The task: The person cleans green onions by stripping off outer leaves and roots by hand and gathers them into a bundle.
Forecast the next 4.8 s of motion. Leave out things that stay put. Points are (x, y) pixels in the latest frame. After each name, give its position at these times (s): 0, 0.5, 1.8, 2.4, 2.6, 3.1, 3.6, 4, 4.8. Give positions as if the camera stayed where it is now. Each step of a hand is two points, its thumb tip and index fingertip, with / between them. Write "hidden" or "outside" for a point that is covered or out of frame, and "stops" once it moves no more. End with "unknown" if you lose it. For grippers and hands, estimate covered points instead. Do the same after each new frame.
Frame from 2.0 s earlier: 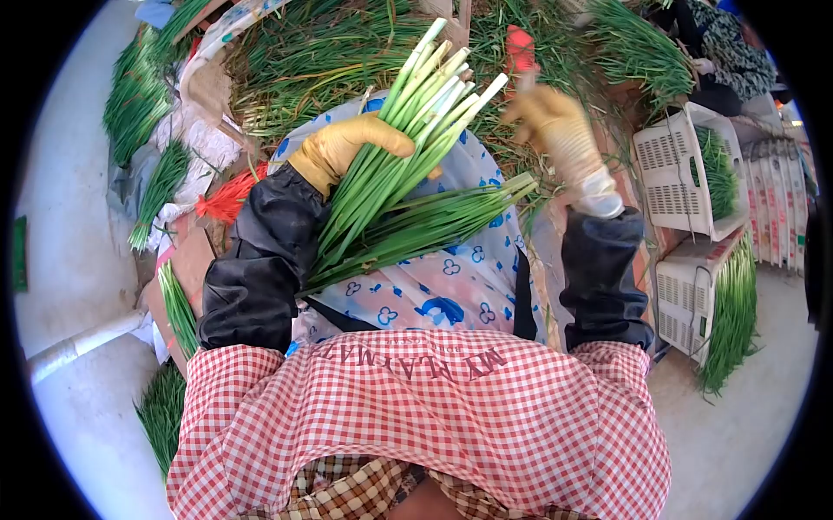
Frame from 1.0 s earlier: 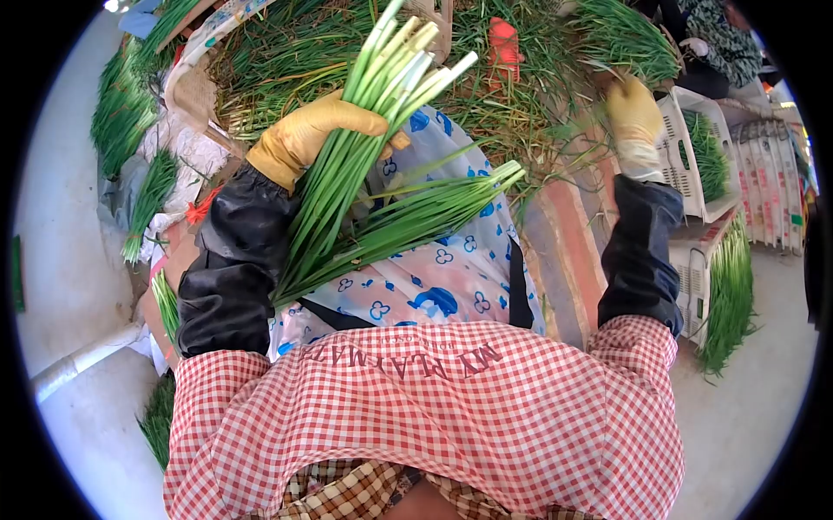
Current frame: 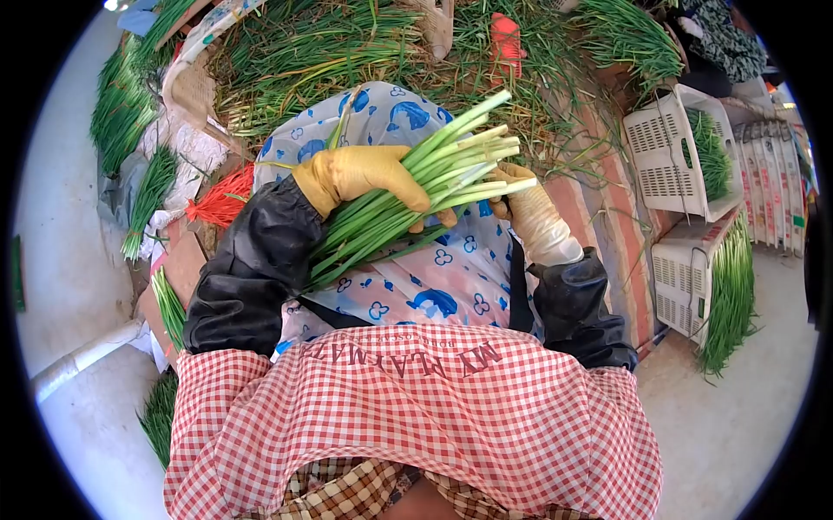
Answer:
large bundle of green onions: (404, 192) (405, 194) (389, 163) (377, 133) (385, 141) (323, 142) (384, 182) (387, 195) (369, 178)
small bunch of green onions: (410, 234) (444, 218) (418, 213) (418, 213) (418, 213) (418, 213) (411, 217) (429, 219) (468, 194)
left hand: (424, 207)/(455, 190) (434, 195)/(454, 183) (450, 146)/(462, 114) (412, 123)/(448, 102) (414, 126)/(452, 106) (352, 109)/(389, 96) (445, 167)/(442, 137) (445, 184)/(453, 159) (422, 170)/(434, 150)
right hand: (488, 166)/(484, 179) (550, 178)/(541, 191) (508, 98)/(510, 126) (624, 119)/(633, 114) (502, 110)/(488, 102) (633, 100)/(637, 104) (472, 161)/(467, 169) (461, 145)/(459, 155) (584, 143)/(584, 159)

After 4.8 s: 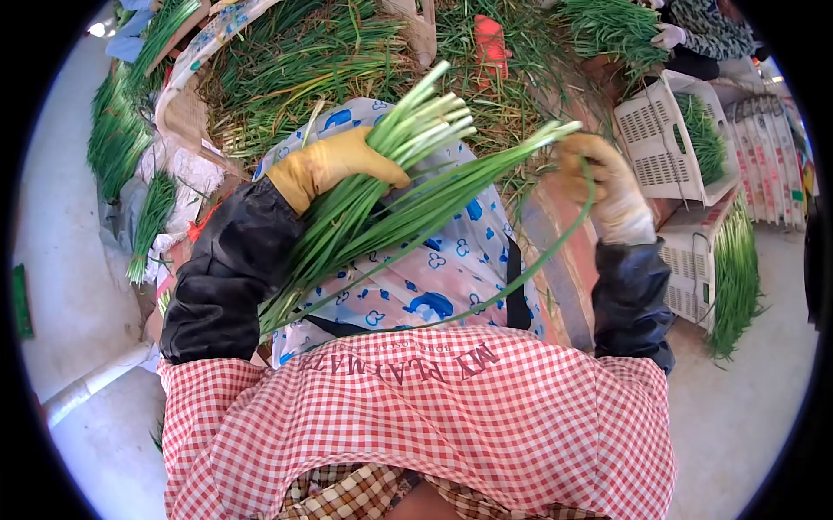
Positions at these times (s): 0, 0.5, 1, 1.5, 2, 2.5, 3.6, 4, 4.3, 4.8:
large bundle of green onions: (358, 192) (364, 164) (385, 159) (369, 163) (373, 168) (360, 167) (317, 149) (317, 147) (322, 146) (318, 138)
small bunch of green onions: (429, 205) (393, 191) hidden hidden hidden hidden hidden hidden hidden hidden
long green onion leaf: (536, 266) (527, 250) (502, 209) hidden hidden hidden hidden hidden hidden hidden
thin green onion stalk: hidden hidden hidden hidden hidden hidden (424, 180) (486, 151) hidden hidden
thin green onion stalk: hidden hidden hidden hidden hidden hidden (378, 160) (378, 160) (378, 160) (477, 96)
left hand: (408, 181)/(420, 160) (434, 125)/(438, 85) (426, 109)/(428, 94) (405, 108)/(418, 102) (403, 117)/(419, 107) (397, 99)/(406, 98) (339, 66)/(359, 68) stops
right hand: (567, 139)/(567, 155) (530, 98)/(524, 123) (523, 11)/(524, 37) (491, 91)/(484, 97) (430, 133)/(424, 131) (407, 137)/(408, 132) (549, 178)/(555, 174) (549, 77)/(538, 84) (497, 86)/(492, 104) (516, 17)/(511, 29)

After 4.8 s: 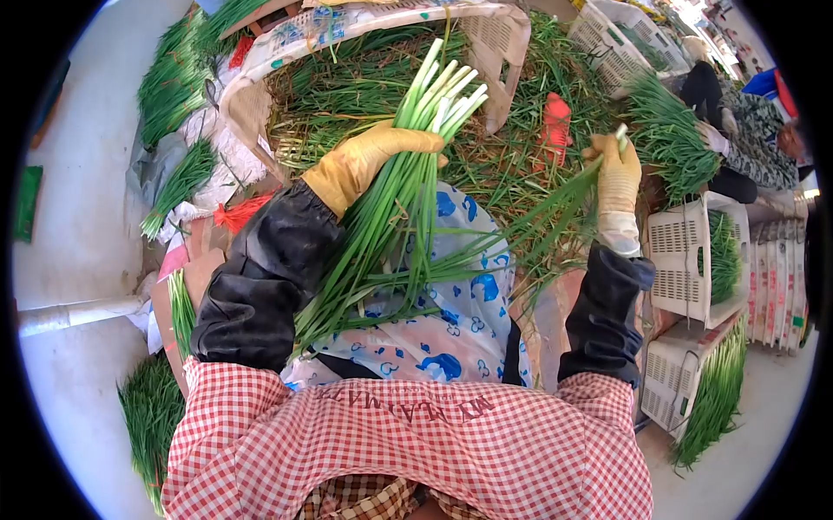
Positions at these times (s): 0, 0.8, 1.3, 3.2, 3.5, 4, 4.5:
large bundle of green onions: (391, 201) (426, 133) (438, 235) (639, 113) (714, 21) (369, 286) (408, 266)
thin green onion stalk: (547, 214) (652, 114) hidden hidden hidden hidden hidden
left hand: (439, 141)/(443, 142) (473, 74)/(495, 79) (510, 168)/(526, 189) (411, 149)/(414, 111) (307, 81)/(306, 73) (343, 210)/(415, 231) (415, 219)/(444, 233)
right hand: (599, 133)/(590, 141) (638, 74)/(637, 75) (529, 125)/(484, 88) unknown

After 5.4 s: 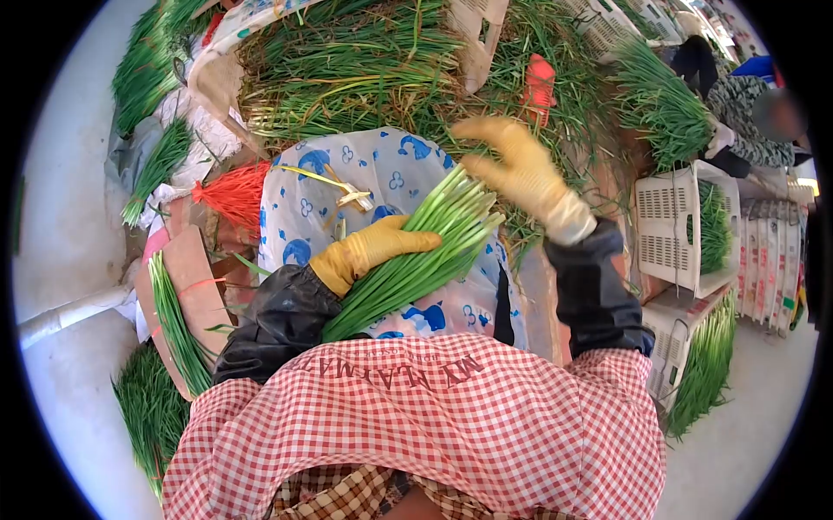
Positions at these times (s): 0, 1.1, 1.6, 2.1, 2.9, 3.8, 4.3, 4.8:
large bundle of green onions: (416, 260) (414, 246) (399, 248) (391, 221) (288, 250) (324, 254) (322, 246) (364, 246)
left hand: (439, 238)/(447, 237) (420, 227)/(437, 213) (407, 225)/(428, 218) (394, 271)/(354, 201) (289, 265)/(334, 234) (296, 235)/(349, 232) (296, 232)/(352, 221) (385, 251)/(363, 192)
right hand: (469, 161)/(465, 134) (530, 189)/(477, 172) (529, 184)/(469, 172) (446, 113)/(422, 100) (425, 25)/(413, 32) (376, 111)/(344, 106) (483, 75)/(423, 83) (402, 136)/(395, 101)

